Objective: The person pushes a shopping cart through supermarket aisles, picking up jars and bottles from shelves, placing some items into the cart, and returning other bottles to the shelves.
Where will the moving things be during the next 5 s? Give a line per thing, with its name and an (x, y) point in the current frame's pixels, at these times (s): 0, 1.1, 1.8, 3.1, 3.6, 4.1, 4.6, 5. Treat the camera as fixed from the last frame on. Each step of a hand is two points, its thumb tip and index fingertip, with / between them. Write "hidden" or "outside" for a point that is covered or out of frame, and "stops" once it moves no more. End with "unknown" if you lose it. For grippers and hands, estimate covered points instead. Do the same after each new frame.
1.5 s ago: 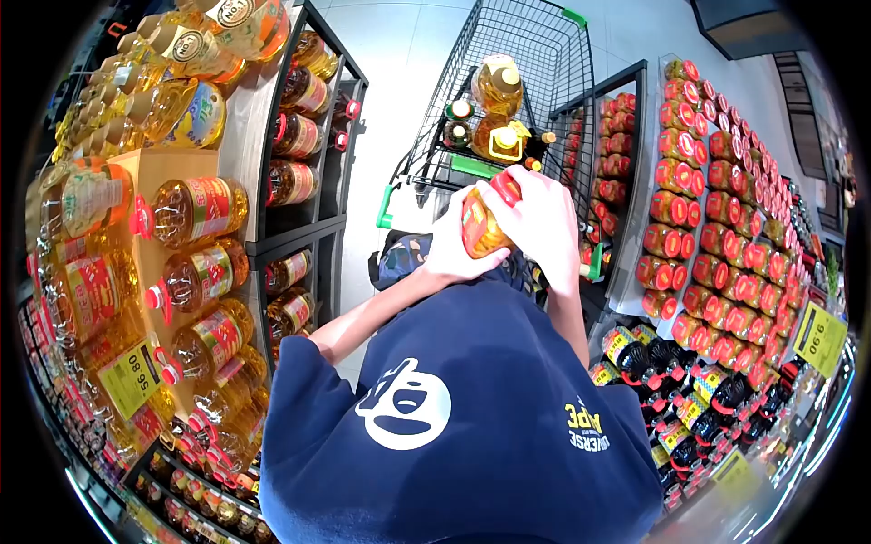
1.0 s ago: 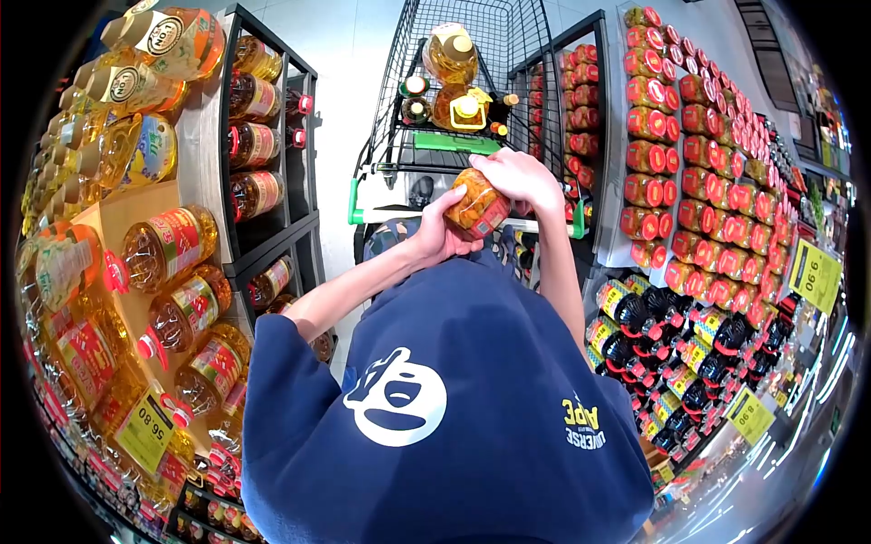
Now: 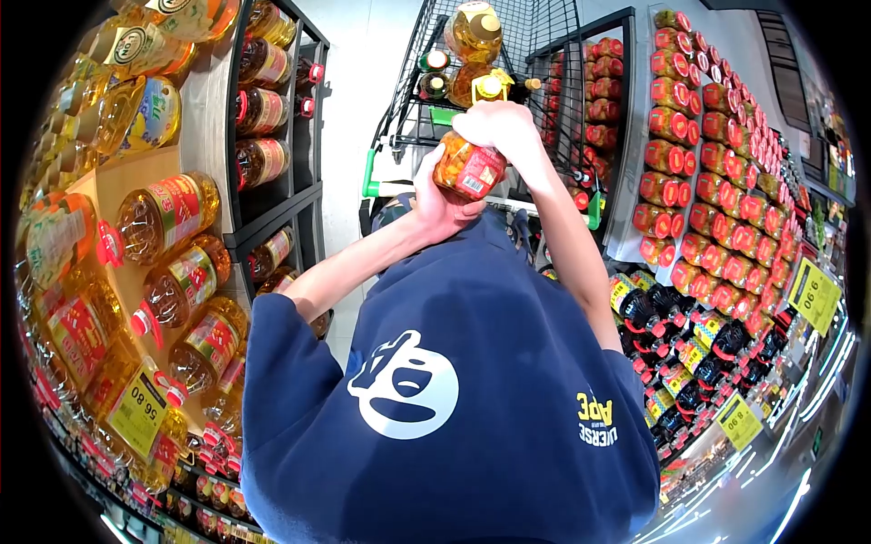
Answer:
red-lidded jar of pickled peppers: (471, 163) (468, 156) (479, 167) (504, 183) (496, 182) (499, 185) (481, 181) (496, 182)
left hand: (439, 143)/(485, 158) (483, 183)/(440, 147) (497, 207)/(444, 146) (494, 218)/(475, 183) (506, 225)/(462, 166) (460, 166)/(509, 199) (441, 148)/(493, 177) (482, 141)/(495, 152)
right hand: (462, 118)/(476, 131) (448, 135)/(440, 125) (473, 156)/(463, 132) (501, 204)/(492, 160) (491, 193)/(489, 152) (494, 163)/(495, 161) (474, 134)/(472, 141) (502, 118)/(503, 123)

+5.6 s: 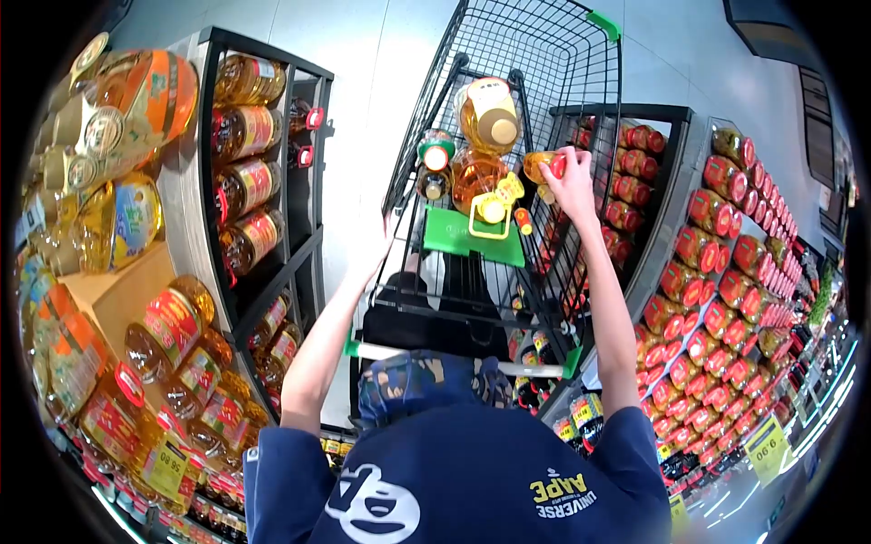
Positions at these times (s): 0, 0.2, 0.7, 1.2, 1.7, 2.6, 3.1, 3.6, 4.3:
red-lidded jar of pickled peppers: (543, 166) (533, 154) (520, 155) (498, 153) stops
black wire shopping cart with green trim: (493, 190) (495, 179) (495, 168) (495, 164) (511, 182) (502, 262) (500, 302) (492, 329) (475, 350)
left hand: (393, 214)/(382, 191) (389, 213)/(386, 196) (383, 221)/(386, 193) (382, 216)/(386, 190) (384, 227)/(386, 203) (378, 278)/(376, 262) (381, 325)/(374, 308) (381, 352)/(372, 339) (380, 378)/(374, 368)
right hand: (545, 165)/(562, 152) (530, 146)/(542, 132) (520, 153)/(526, 135) (532, 185)/(534, 173) (547, 320)/(553, 317) (535, 357)/(534, 354) (526, 378)/(529, 372) (518, 401)/(518, 395) (506, 414)/(510, 408)

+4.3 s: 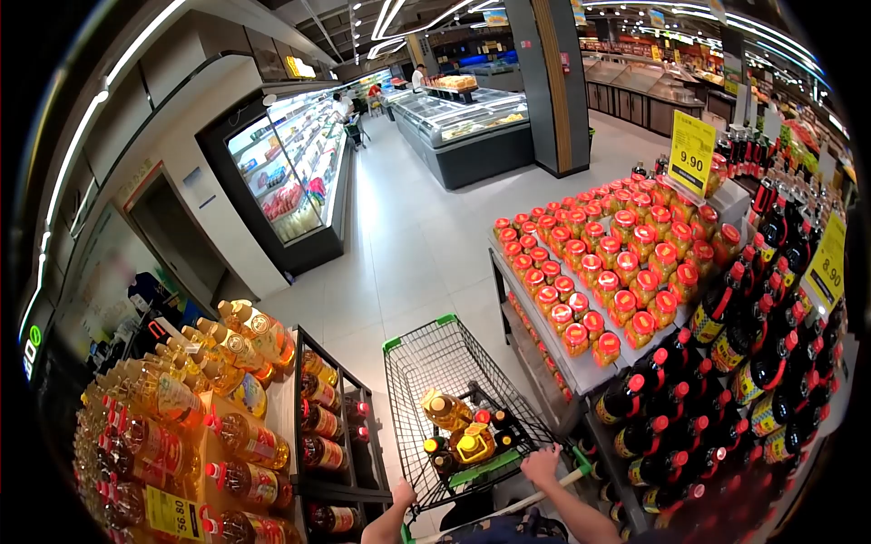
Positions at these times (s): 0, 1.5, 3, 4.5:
black wire shopping cart with green trim: (456, 415) (455, 460) outside outside
left hand: (412, 494)/(403, 483) (415, 528)/(406, 518) outside outside
right hand: (528, 459)/(537, 460) (534, 505)/(540, 507) outside unknown

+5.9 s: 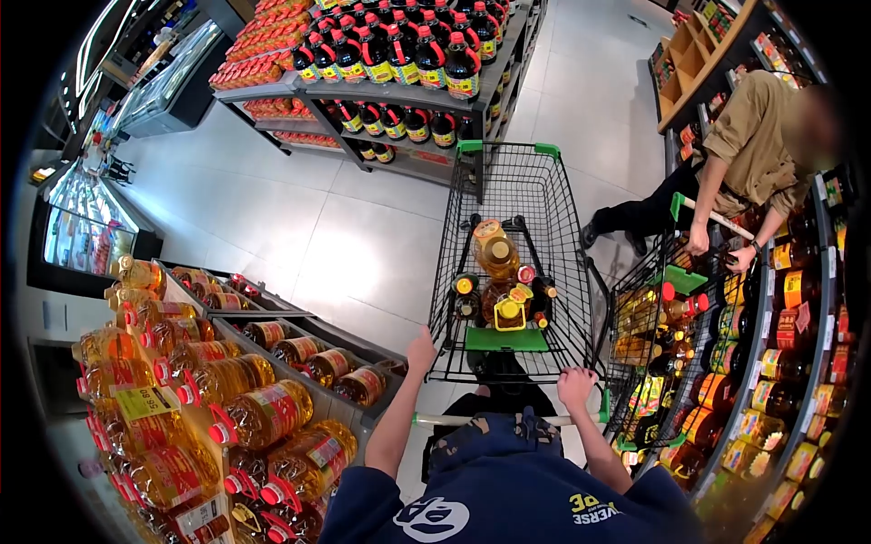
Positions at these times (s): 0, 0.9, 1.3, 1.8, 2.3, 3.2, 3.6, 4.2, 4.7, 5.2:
black wire shopping cart with green trim: (510, 272) (550, 205) (562, 165) (572, 124) (576, 90) (581, 62) (583, 51) (590, 39) (593, 30) (593, 23)
left hand: (428, 345)/(424, 327) (467, 257)/(464, 244) (479, 216)/(474, 211) (501, 161)/(496, 157) (511, 120)/(508, 119) (526, 84)/(526, 85) (531, 72)/(530, 75) (537, 50)/(536, 53) (540, 36)/(537, 39) (543, 28)/(541, 30)
right hand: (565, 373)/(565, 370) (592, 311)/(590, 313) (606, 256)/(605, 261) (613, 200)/(616, 207) (617, 156)/(619, 164) (620, 117)/(623, 126) (623, 103)/(625, 109) (621, 81)/(624, 87) (618, 65)/(621, 71) (616, 52)/(619, 58)

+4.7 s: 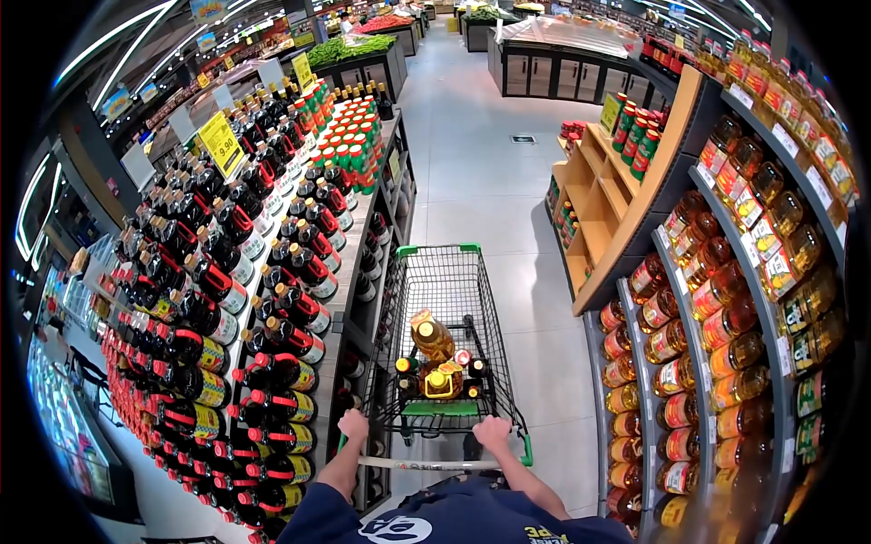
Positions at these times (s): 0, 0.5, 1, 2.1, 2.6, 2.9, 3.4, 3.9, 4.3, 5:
black wire shopping cart with green trim: (441, 347) (443, 314) (433, 271) (421, 221) (427, 193) (431, 185) (431, 174) (422, 167) (419, 161) (428, 151)
left hand: (359, 414)/(358, 416) (364, 380)/(363, 383) (368, 341)/(369, 342) (373, 266)/(374, 268) (376, 240)/(375, 242) (377, 225)/(377, 229) (381, 206)/(380, 211) (384, 194)/(384, 195) (387, 184)/(387, 184) (395, 168)/(394, 168)
right hand: (481, 425)/(487, 428) (481, 382)/(488, 386) (484, 336)/(488, 340) (472, 257)/(476, 260) (468, 232)/(472, 237) (465, 218)/(469, 222) (465, 200)/(468, 204) (463, 185)/(466, 190) (463, 174)/(464, 179) (466, 162)/(467, 167)

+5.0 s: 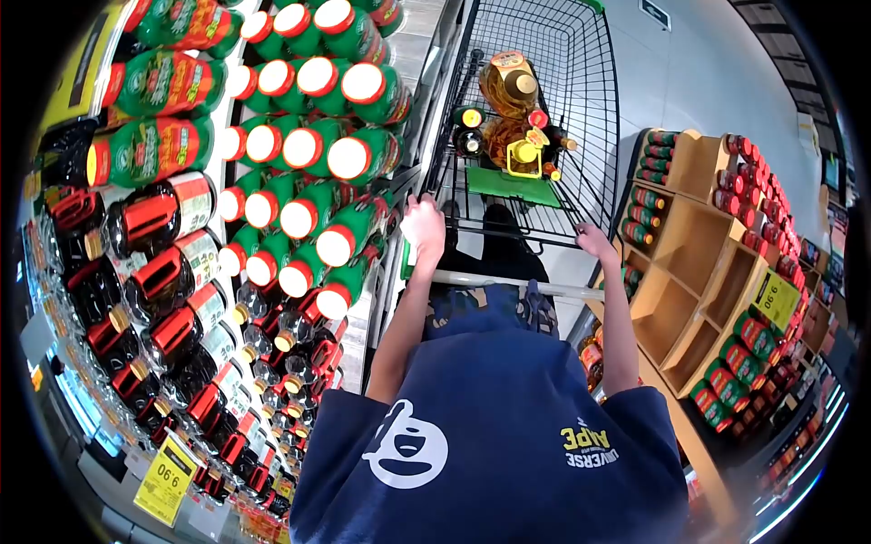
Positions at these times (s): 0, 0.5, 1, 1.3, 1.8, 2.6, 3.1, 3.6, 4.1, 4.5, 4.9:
black wire shopping cart with green trim: (524, 136) (539, 87) (543, 52) (546, 40) (555, 27) (544, 25) stops
green oyster sauce bottle with red label: (470, 120) (470, 120) (473, 98) (475, 94) (497, 80) (562, 151) (543, 139) (516, 144) (565, 188) (556, 142) (534, 78)
left hand: (430, 208)/(430, 208) (441, 166)/(447, 167) (452, 138)/(457, 136) (452, 127)/(455, 127) (454, 105)/(455, 107) (507, 73)/(552, 91) (430, 110)/(487, 108) (358, 144)/(433, 116) (505, 348)/(524, 207) (378, 110)/(462, 102) (456, 80)/(487, 75)
right hand: (582, 237)/(577, 228) (513, 108)/(508, 107) (481, 82)/(479, 61) (481, 71)/(480, 53) (530, 47)/(531, 29) (677, 168)/(663, 147) (670, 76)/(646, 101) (646, 63)/(618, 66) (702, 92)/(656, 58) (712, 124)/(698, 74) outside

